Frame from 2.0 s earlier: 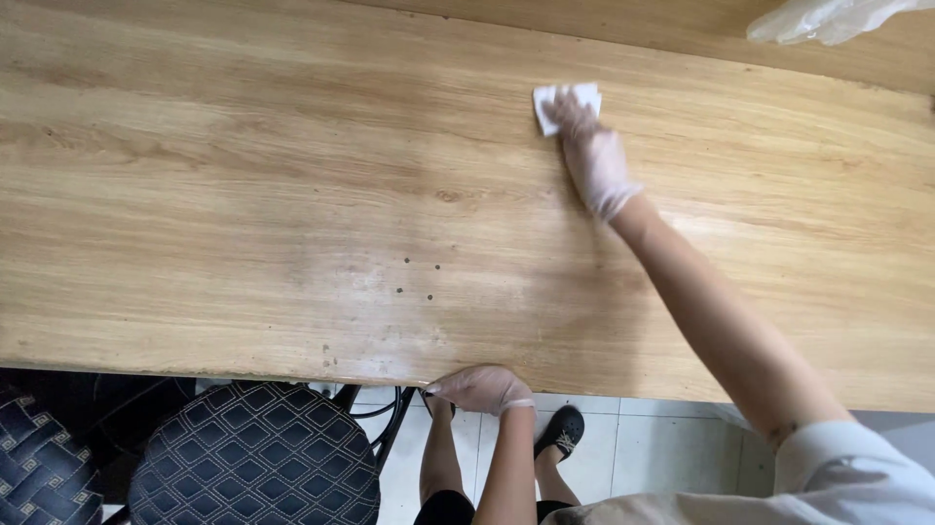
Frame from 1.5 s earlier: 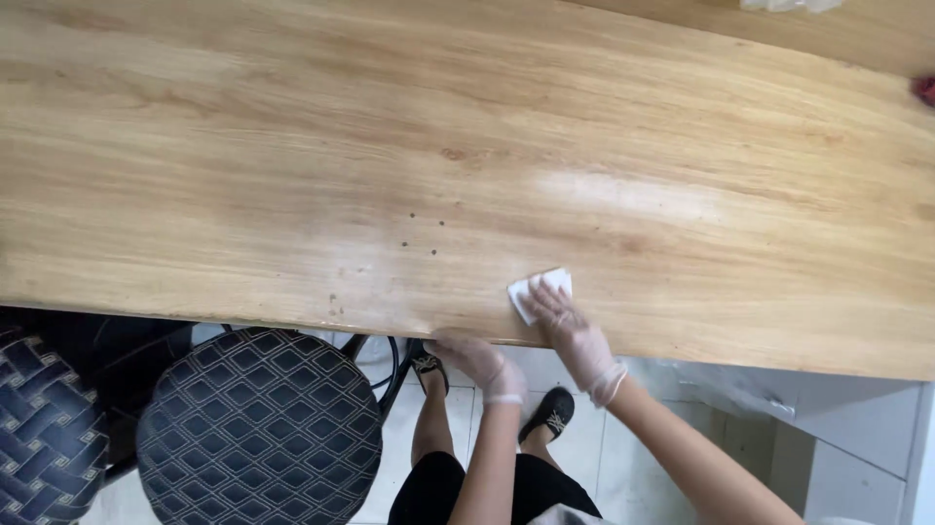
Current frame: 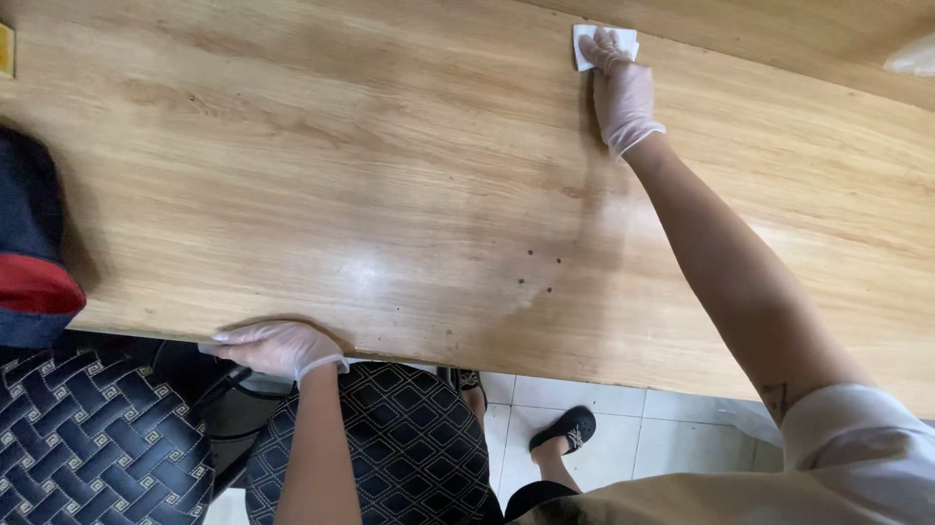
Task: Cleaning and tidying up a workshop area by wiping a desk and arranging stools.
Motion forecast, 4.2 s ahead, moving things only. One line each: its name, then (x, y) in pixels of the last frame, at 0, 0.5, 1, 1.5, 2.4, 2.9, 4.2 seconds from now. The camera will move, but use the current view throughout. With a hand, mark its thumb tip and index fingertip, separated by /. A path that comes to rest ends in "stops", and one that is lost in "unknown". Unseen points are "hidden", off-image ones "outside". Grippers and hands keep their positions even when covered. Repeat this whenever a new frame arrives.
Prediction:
white folded paper tissue: (603, 47) (527, 333) (536, 24) (450, 305) (382, 61) (446, 205) (784, 356)
left hand: (219, 341)/(204, 344) (212, 341)/(197, 339) (216, 332)/(205, 341) (203, 337)/(201, 336) (197, 329)/(182, 341) (185, 333)/(177, 339) outside
right hand: (594, 83)/(576, 58) (537, 355)/(511, 333) (529, 45)/(518, 26) (471, 308)/(434, 306) (387, 91)/(365, 62) (465, 234)/(450, 214) (764, 362)/(765, 345)

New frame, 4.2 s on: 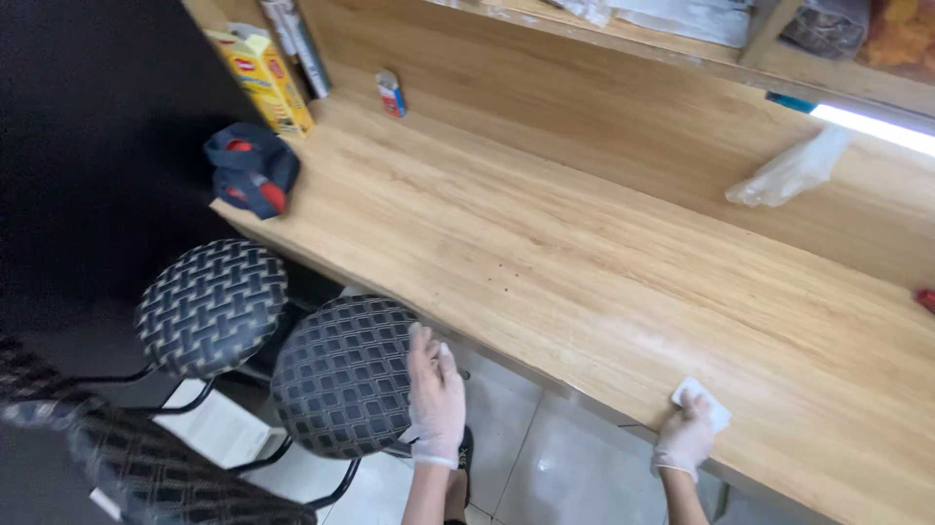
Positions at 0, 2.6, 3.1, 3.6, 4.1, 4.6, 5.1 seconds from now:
white folded paper tissue: (700, 404) hidden hidden (509, 171) (626, 206) outside outside
small red and blue carton: (390, 95) (358, 74) (351, 76) (350, 81) (350, 81) hidden hidden
left hand: (437, 347)/(405, 323) (368, 89)/(356, 91) (360, 102)/(352, 94) (382, 134)/(369, 126) (544, 194)/(557, 198) outside outside

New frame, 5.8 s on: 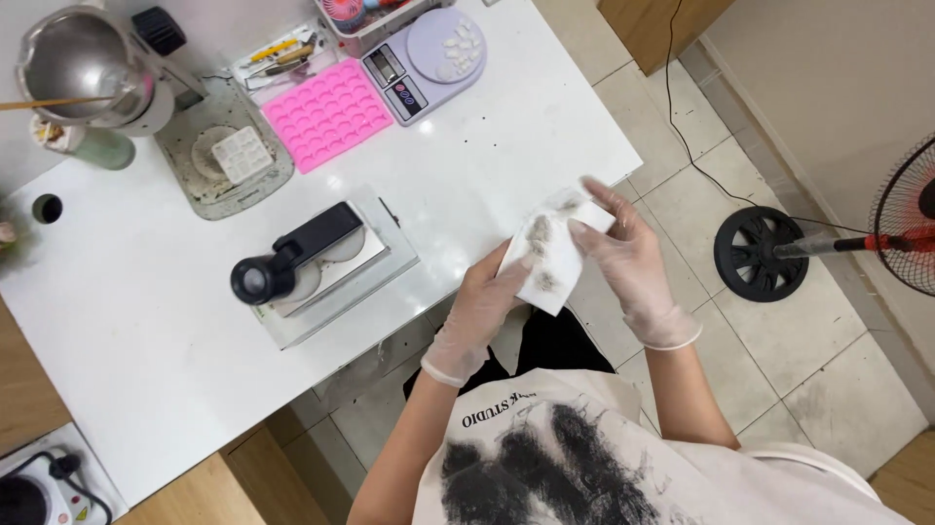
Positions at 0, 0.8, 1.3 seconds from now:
white folded paper tissue: (552, 251) (637, 23) (592, 32)
left hand: (526, 263)/(532, 238) (655, 47)/(628, 22) (555, 71)/(568, 57)
right hand: (571, 227)/(585, 195) (651, 42)/(632, 33) (633, 7)/(612, 16)

